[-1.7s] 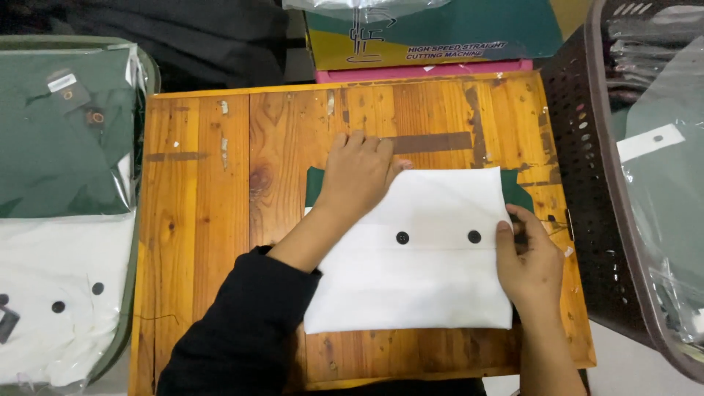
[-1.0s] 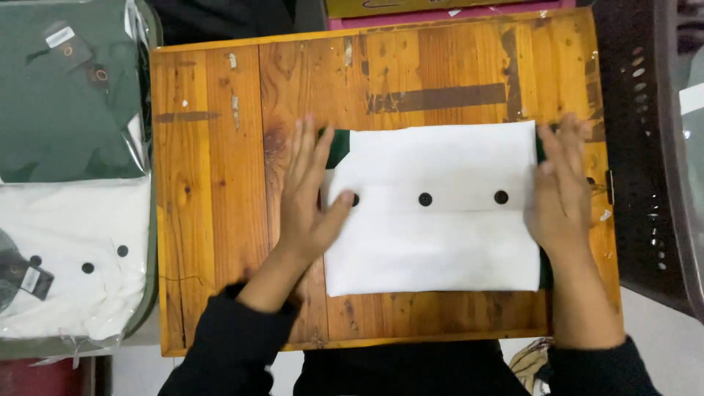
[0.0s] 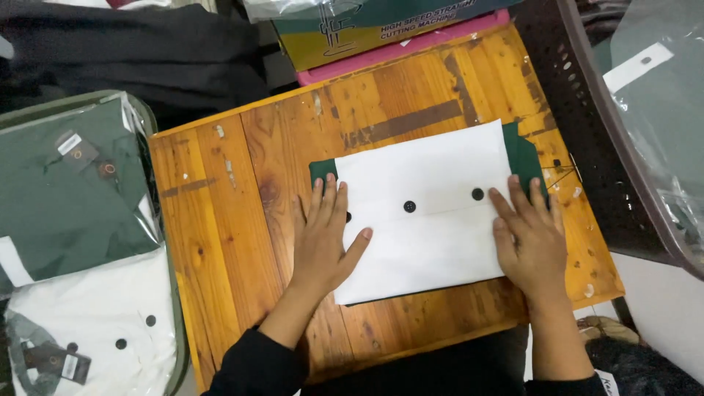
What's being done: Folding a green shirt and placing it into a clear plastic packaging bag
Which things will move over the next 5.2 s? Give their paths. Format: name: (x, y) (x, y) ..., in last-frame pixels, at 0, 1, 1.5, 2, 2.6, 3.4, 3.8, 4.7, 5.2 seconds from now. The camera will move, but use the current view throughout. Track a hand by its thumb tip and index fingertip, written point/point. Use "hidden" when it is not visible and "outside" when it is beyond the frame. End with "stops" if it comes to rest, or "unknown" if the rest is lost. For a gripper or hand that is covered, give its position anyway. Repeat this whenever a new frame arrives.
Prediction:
green and white buttoned shirt: (425, 211) (412, 213) (410, 210) (409, 212) (409, 208) (415, 210) (409, 216) (373, 220) (378, 219)
left hand: (368, 228)/(341, 184) (322, 298)/(322, 289) (319, 298)/(318, 286) (315, 312)/(316, 290) (341, 197)/(312, 166) (486, 227)/(474, 194) (428, 214)/(408, 182) (222, 303)/(179, 291) (307, 258)/(236, 255)
right hand: (507, 218)/(502, 188) (503, 225)/(504, 194) (468, 290)/(468, 220) (468, 286)/(455, 228) (480, 170)/(470, 138) (486, 210)/(497, 202) (415, 248)/(407, 217) (478, 165)/(475, 123) (477, 164)/(472, 122)

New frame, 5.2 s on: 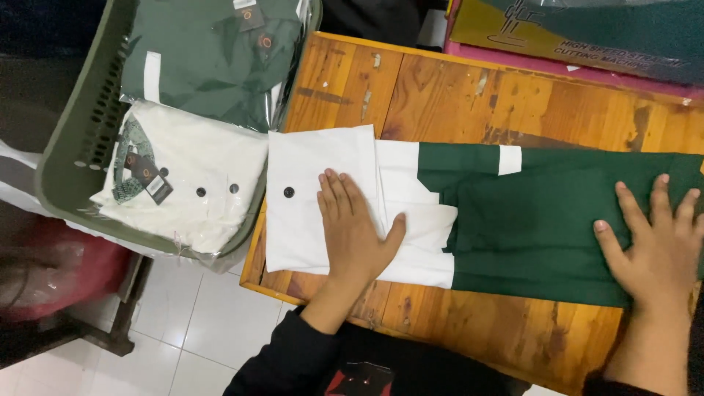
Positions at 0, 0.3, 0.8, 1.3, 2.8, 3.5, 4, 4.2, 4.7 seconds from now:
green and white buttoned shirt: (479, 220) (480, 218) (487, 220) (500, 219) (618, 220) (592, 227) (608, 224) (598, 224) (601, 226)
left hand: (400, 214)/(343, 175) (370, 202)/(344, 170) (392, 222)/(368, 188) (455, 224)/(433, 182) (577, 263)/(635, 218) (537, 264)/(555, 205) (531, 310)/(570, 233) (518, 302)/(566, 263) (515, 260)/(511, 199)
right hand: (601, 227)/(625, 186) (598, 227)/(624, 187) (600, 227)/(626, 189) (599, 225)/(624, 188) (663, 266)/outside (673, 278)/(696, 245) (695, 215)/(696, 176) (658, 282)/(677, 237) (676, 286)/outside

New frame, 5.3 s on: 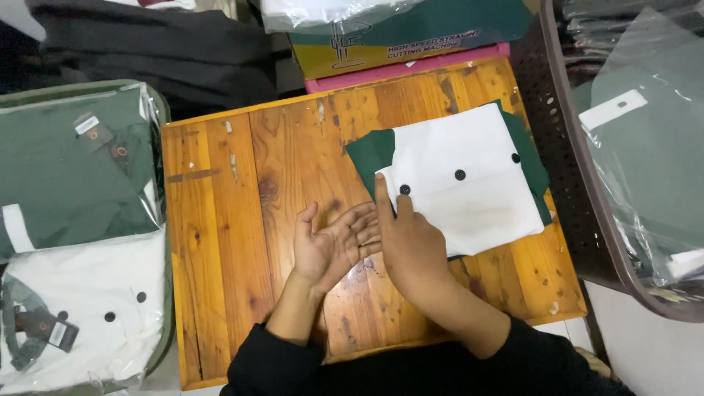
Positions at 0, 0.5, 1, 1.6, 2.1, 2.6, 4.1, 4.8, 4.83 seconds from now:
green and white buttoned shirt: (451, 181) (419, 196) (396, 207) (402, 209) (405, 206) (397, 211) (383, 202) stops
left hand: (312, 207)/(376, 203) (298, 214)/(305, 182) (309, 206)/(304, 199) (311, 158)/(307, 163) (300, 159)/(297, 153) (322, 200)/(306, 159) (337, 59)/(334, 42) (312, 29)/outside (312, 25)/outside
right hand: (381, 245)/(381, 180) (497, 203)/(503, 136) (441, 229)/(443, 189) (328, 289)/(319, 259) (327, 292)/(329, 293) (369, 260)/(361, 239) (353, 38)/(349, 17) (374, 16)/outside (373, 18)/outside

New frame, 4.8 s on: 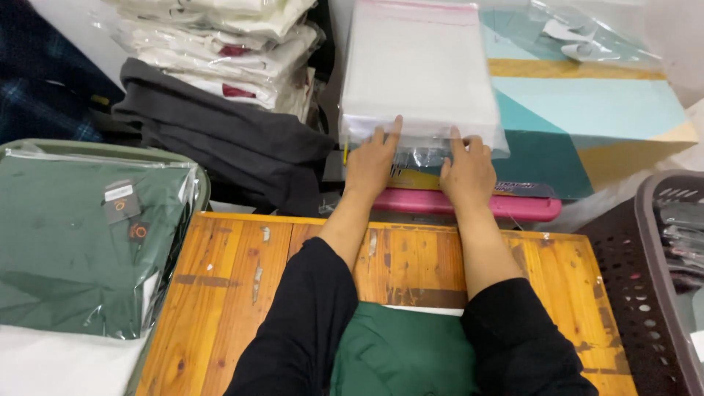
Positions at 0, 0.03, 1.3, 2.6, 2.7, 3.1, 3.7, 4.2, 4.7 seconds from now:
green and white buttoned shirt: (405, 354) (405, 354) (405, 354) (405, 354) (405, 354) (405, 354) (405, 354) (405, 354) (437, 394)
clear plastic packaging bag: (420, 75) (419, 77) (420, 84) (418, 89) (418, 112) (393, 384) outside outside (210, 384)
left hand: (381, 159)/(398, 121) (381, 157)/(397, 123) (379, 150)/(390, 127) (362, 163)/(362, 169) (358, 187)/(359, 192) outside outside outside/(308, 371) outside
right hand: (447, 164)/(452, 136) (446, 165)/(450, 142) (446, 161)/(450, 147) (444, 174)/(442, 172) (446, 200)/(444, 196) outside outside outside (433, 364)/(433, 330)

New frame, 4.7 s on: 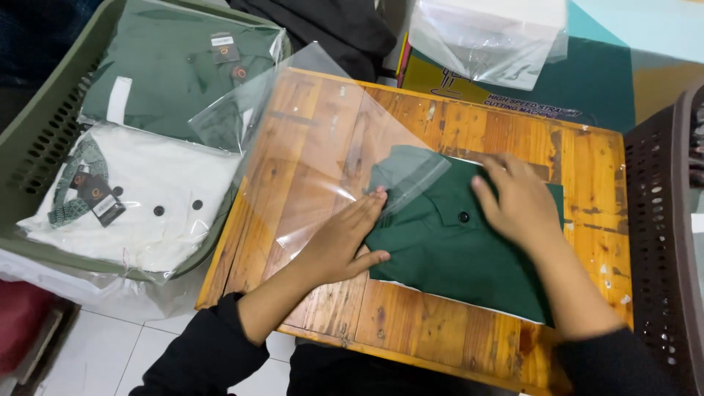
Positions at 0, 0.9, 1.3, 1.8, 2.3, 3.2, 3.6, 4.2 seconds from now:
green and white buttoned shirt: (462, 236) (497, 333) (470, 326) (467, 319) stops
clear plastic packaging bag: (317, 154) (344, 153) (376, 153) (371, 159) (350, 150) (381, 152) (385, 154) (382, 147)
left hand: (390, 258)/(384, 197) (388, 215)/(398, 187) (414, 226)/(425, 190) (396, 228)/(416, 200) (391, 217)/(386, 193) (410, 231)/(408, 208) (412, 239)/(415, 225) (396, 217)/(402, 215)
right hand: (474, 185)/(479, 163) (466, 267)/(471, 251) (428, 256)/(426, 222) (422, 259)/(425, 235) (425, 258)/(423, 235) (425, 261)/(427, 225) (419, 261)/(430, 233) (423, 264)/(424, 220)

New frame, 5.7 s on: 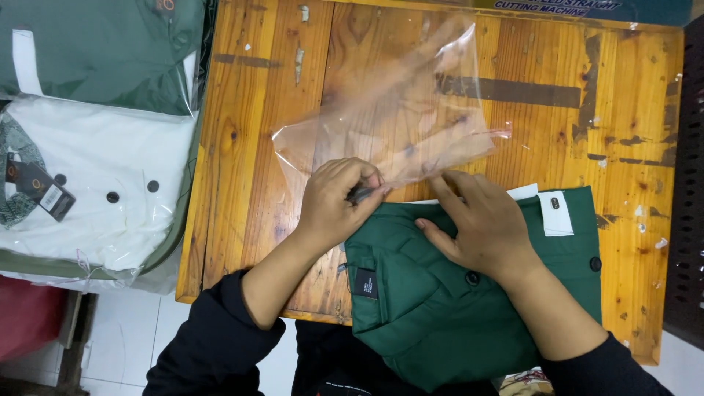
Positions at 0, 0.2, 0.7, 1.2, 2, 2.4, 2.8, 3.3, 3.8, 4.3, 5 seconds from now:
green and white buttoned shirt: (473, 288) (473, 288) (473, 288) (473, 288) (473, 288) (473, 288) (473, 288) (471, 277) (469, 279) (469, 279) (478, 236)
clear plastic packaging bag: (396, 126) (402, 130) (395, 120) (409, 128) (231, 54) (356, 109) (338, 127) (313, 99) (359, 85) (366, 69) (299, 52)
left hand: (387, 189)/(379, 185) (392, 189)/(387, 184) (373, 175)/(376, 172) (400, 208)/(399, 194) (138, 131)/(183, 63) (123, 112)/(150, 49) (313, 140)/(324, 116) (309, 156)/(287, 106) (379, 188)/(371, 131) (359, 175)/(384, 152) (321, 143)/(335, 133)
right hand: (417, 223)/(423, 175) (418, 223)/(427, 177) (419, 221)/(419, 173) (431, 211)/(465, 141) (299, 162)/(277, 158) (366, 195)/(340, 207) (341, 219)/(330, 226) (430, 204)/(442, 169) (425, 228)/(437, 223) (438, 211)/(432, 195) (418, 176)/(408, 148)

